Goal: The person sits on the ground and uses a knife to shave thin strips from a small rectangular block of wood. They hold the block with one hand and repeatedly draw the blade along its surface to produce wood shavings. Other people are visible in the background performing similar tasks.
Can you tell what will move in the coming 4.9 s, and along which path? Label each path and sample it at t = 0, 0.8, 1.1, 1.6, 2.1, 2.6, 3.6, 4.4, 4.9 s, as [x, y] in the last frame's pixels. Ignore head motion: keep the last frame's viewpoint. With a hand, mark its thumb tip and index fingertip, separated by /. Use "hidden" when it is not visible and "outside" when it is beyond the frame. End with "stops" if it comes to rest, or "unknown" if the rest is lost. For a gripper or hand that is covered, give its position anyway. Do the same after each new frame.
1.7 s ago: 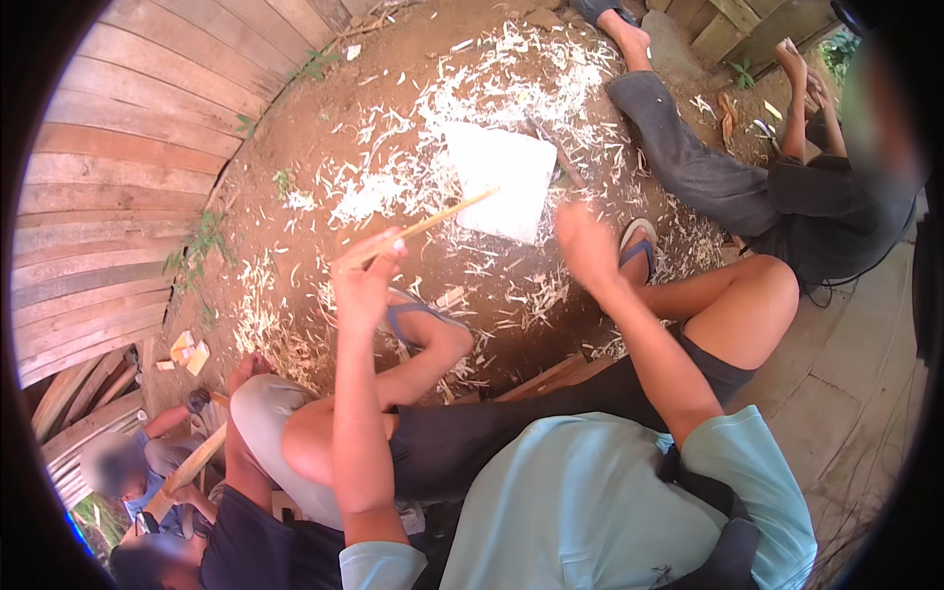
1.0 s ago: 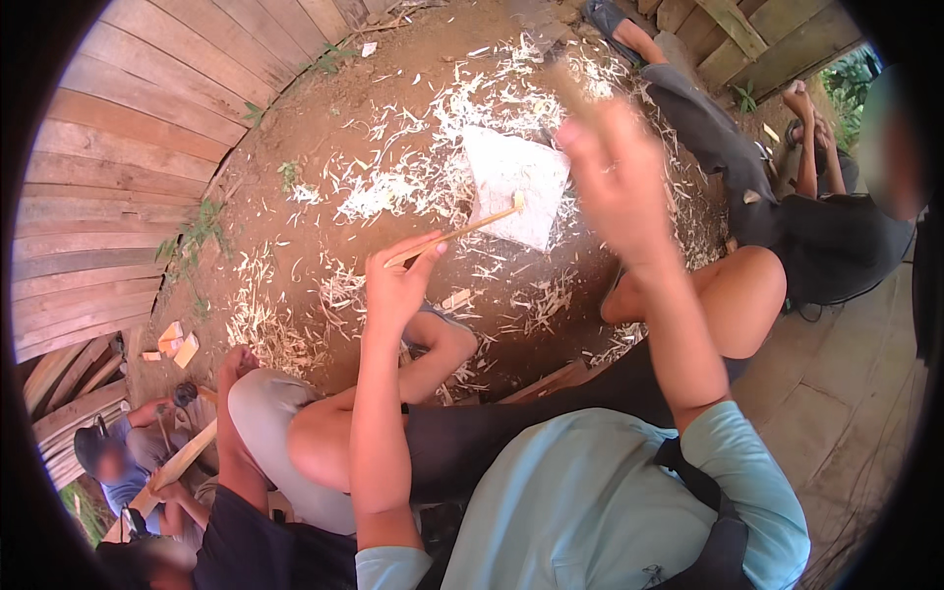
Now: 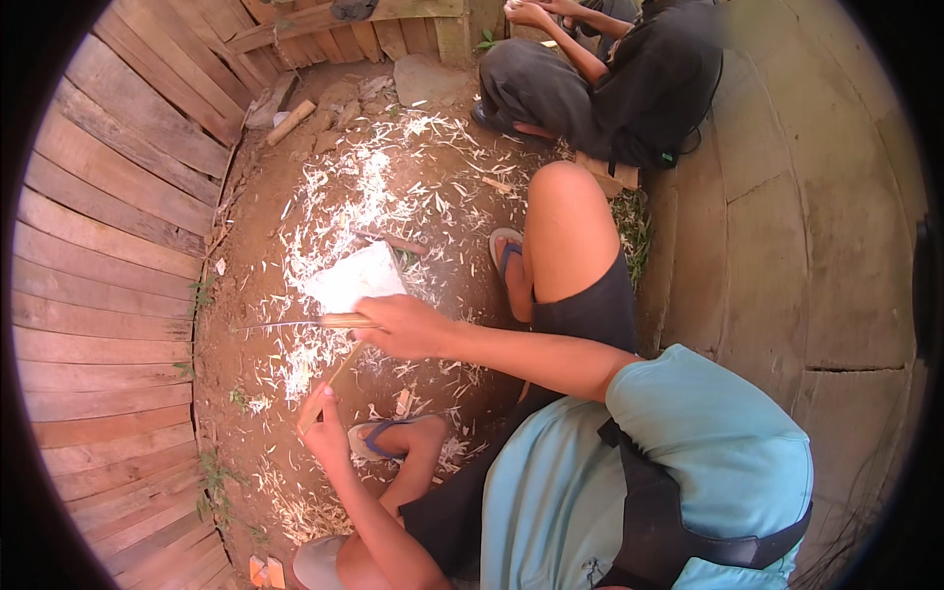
knife with wooden handle: [313, 320] [406, 317] [404, 331] [416, 339] [422, 344] [421, 343] [427, 350] [396, 311] [370, 317]
thin wooden stick: [338, 376] [375, 368] [406, 345] [406, 345] [406, 345] [414, 344] [431, 328] [311, 451] [234, 457]
left hand: [326, 391]/[321, 385] [343, 392]/[334, 378] [345, 386]/[343, 378] [380, 390]/[367, 389] [414, 340]/[414, 344] [394, 336]/[392, 344] [387, 342]/[383, 342] [323, 387]/[320, 378] [292, 400]/[277, 392]
right hand: [362, 334]/[365, 321] [432, 337]/[439, 331] [446, 344]/[449, 336] [441, 342]/[452, 335] [448, 354]/[460, 344] [450, 358]/[463, 348] [454, 369]/[462, 355] [424, 336]/[425, 329] [400, 335]/[400, 322]

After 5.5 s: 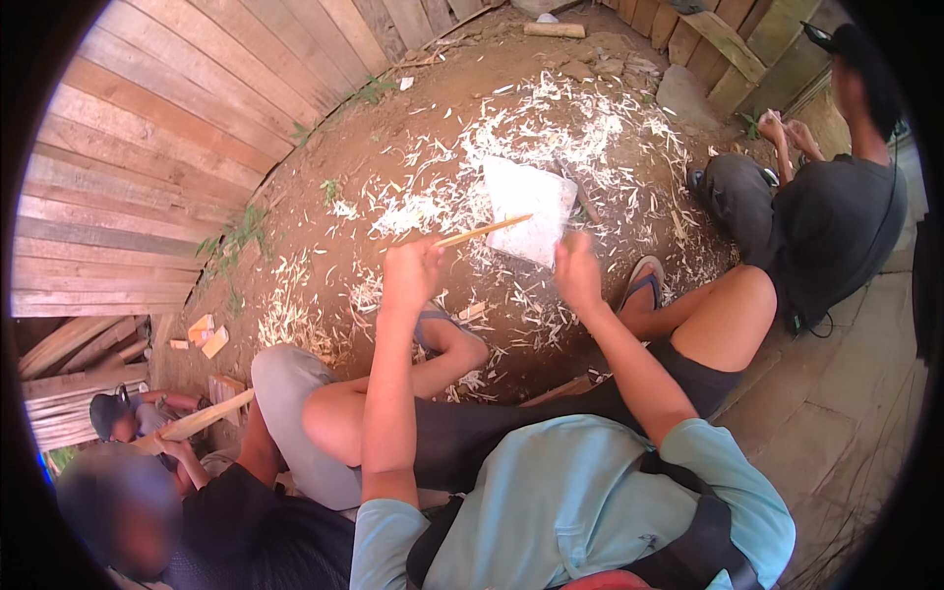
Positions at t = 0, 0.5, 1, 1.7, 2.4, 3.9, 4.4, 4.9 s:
knife with wooden handle: [571, 229] [528, 239] [543, 240] [545, 255] [573, 211] [558, 228] [553, 230] [574, 234]
thin wooden stick: [466, 236] [469, 234] [480, 230] [481, 239] [408, 279] [532, 245] [515, 214] [551, 205]
right hand: [559, 247]/[574, 240] [536, 273]/[550, 272] [559, 273]/[570, 265] [556, 278]/[569, 275] [567, 238]/[571, 233] [559, 242]/[549, 254] [555, 253]/[549, 263] [579, 251]/[573, 262]

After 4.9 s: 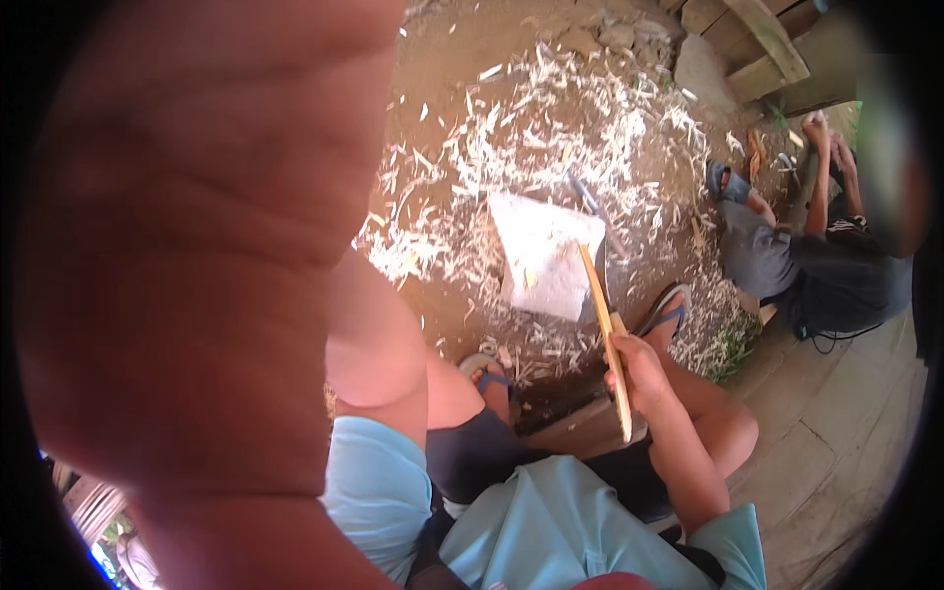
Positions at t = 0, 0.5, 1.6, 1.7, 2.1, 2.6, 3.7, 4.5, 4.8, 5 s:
knife with wooden handle: [611, 307] [646, 226] [661, 240] [651, 238] [619, 266] hidden [597, 285] [592, 301] [586, 298] [584, 296]
thin wooden stick: [608, 336] [652, 274] [652, 281] [640, 280] [604, 280] hidden hidden hidden hidden hidden
left hand: [356, 524]/[76, 234] [676, 401]/[704, 302] [643, 418]/[656, 393] [634, 417]/[644, 395] [604, 395]/[608, 386] [594, 355]/[590, 344] [565, 357]/[545, 351] [574, 370]/[556, 361] [570, 360]/[549, 355] [564, 350]/[545, 347]
right hand: [617, 330]/[610, 339] [645, 270]/[630, 271] [652, 279]/[636, 281] [642, 281]/[625, 281] [614, 279]/[600, 280] [609, 304]/[604, 314] [605, 306]/[611, 291] [602, 320]/[604, 295] stops

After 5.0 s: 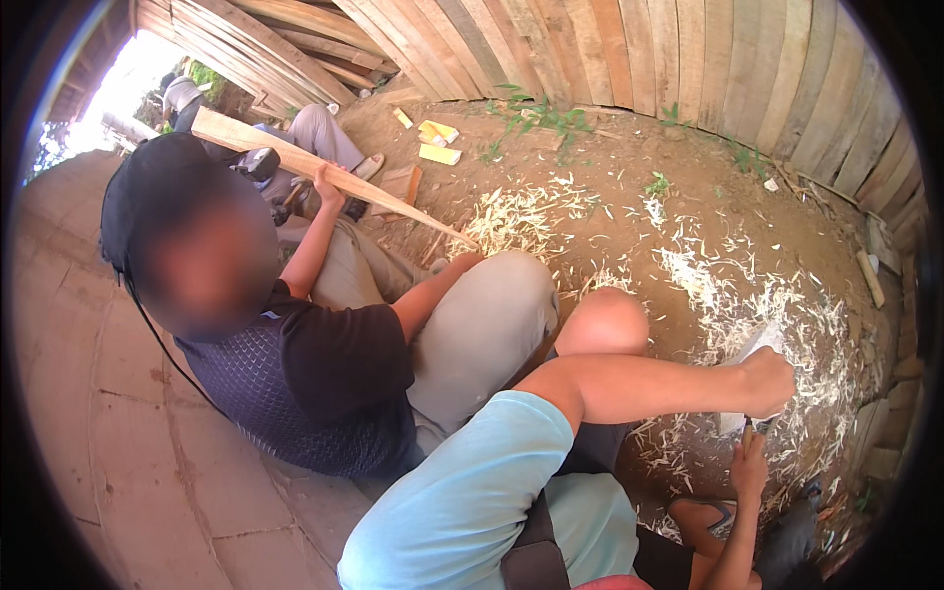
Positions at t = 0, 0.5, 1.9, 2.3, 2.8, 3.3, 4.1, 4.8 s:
knife with wooden handle: [749, 422] [756, 418] [750, 420] [717, 438] [788, 492] [776, 488] [827, 417] [757, 429]
thin wooden stick: hidden hidden [741, 368] [745, 392] [756, 407] [753, 398] [742, 387] [753, 401]
left hand: [769, 406]/[762, 395] [772, 399]/[766, 390] [736, 350]/[727, 337] [735, 380]/[731, 371] [744, 391]/[740, 384] [732, 384]/[731, 383] [727, 370]/[724, 372] [733, 380]/[731, 382]
right hand: [740, 447]/[753, 436] [747, 451]/[761, 435] [743, 442]/[753, 442] [693, 461]/[707, 459] [778, 441]/[784, 442] [760, 437]/[760, 442] [792, 437]/[788, 438] [736, 439]/[740, 442]

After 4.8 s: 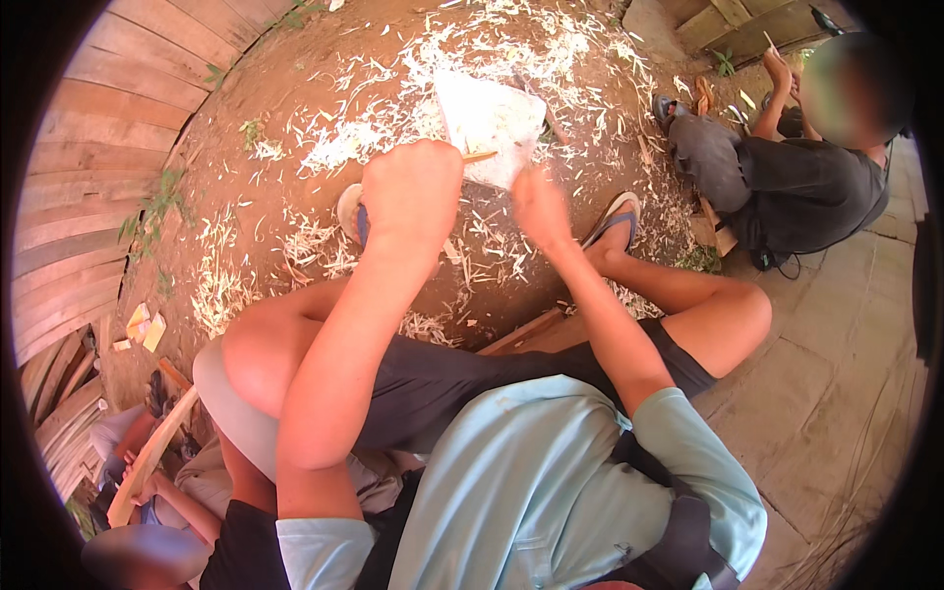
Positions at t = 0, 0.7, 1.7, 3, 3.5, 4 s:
knife with wooden handle: [527, 156] [565, 76] [590, 55] [490, 173] [505, 138] [537, 90]
thin wooden stick: [469, 159] [444, 164] stops
left hand: [422, 178]/[426, 182] [410, 183]/[407, 184] [399, 181]/[403, 185] [417, 178]/[422, 178] [414, 181]/[419, 182] [398, 182]/[399, 183]
right hand: [520, 189]/[530, 183] [556, 127]/[549, 152] [570, 130]/[564, 148] [520, 204]/[532, 212] [529, 181]/[534, 201] [536, 148]/[528, 156]

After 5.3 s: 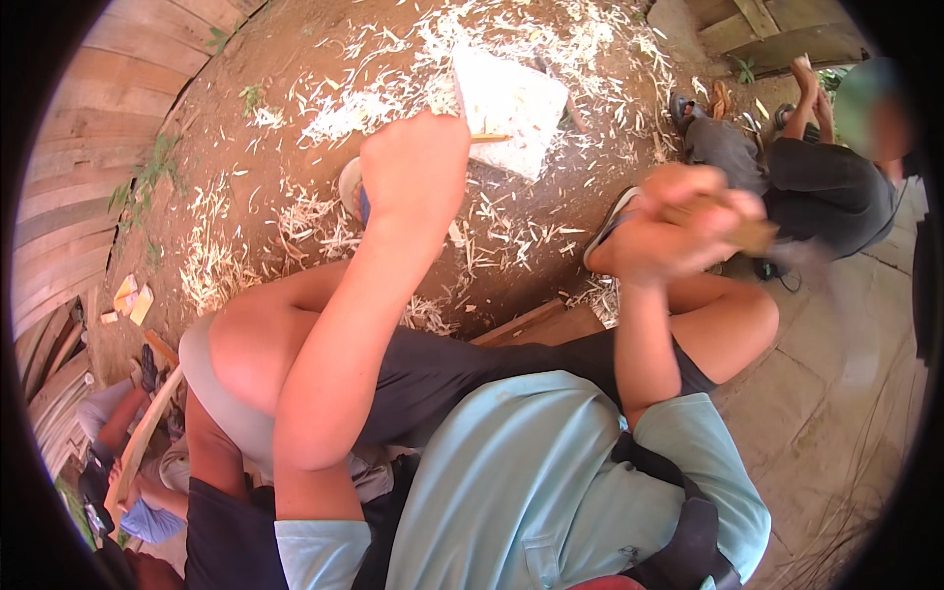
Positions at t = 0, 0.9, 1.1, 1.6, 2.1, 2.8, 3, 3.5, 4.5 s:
knife with wooden handle: [779, 245] [777, 193] [525, 164] [532, 150] [607, 90] [538, 173] [635, 89] [592, 71] [633, 79]
thin wooden stick: [476, 139] [469, 133] [481, 134] [480, 136] [472, 138] [486, 132] [463, 137] [455, 134] hidden
left hand: [427, 151]/[433, 152] [426, 143]/[428, 141] [433, 145]/[435, 142] [429, 152]/[432, 154] [439, 150]/[428, 151] [444, 140]/[432, 146] [438, 153]/[409, 156] [434, 153]/[401, 154] [502, 127]/[504, 129]
right hand: [698, 184]/[689, 155] [683, 167]/[673, 159] [533, 189]/[544, 199] [539, 194]/[554, 202] [597, 146]/[610, 154] [544, 185]/[554, 188] [612, 147]/[604, 155] [574, 129]/[576, 128] [625, 123]/[629, 106]

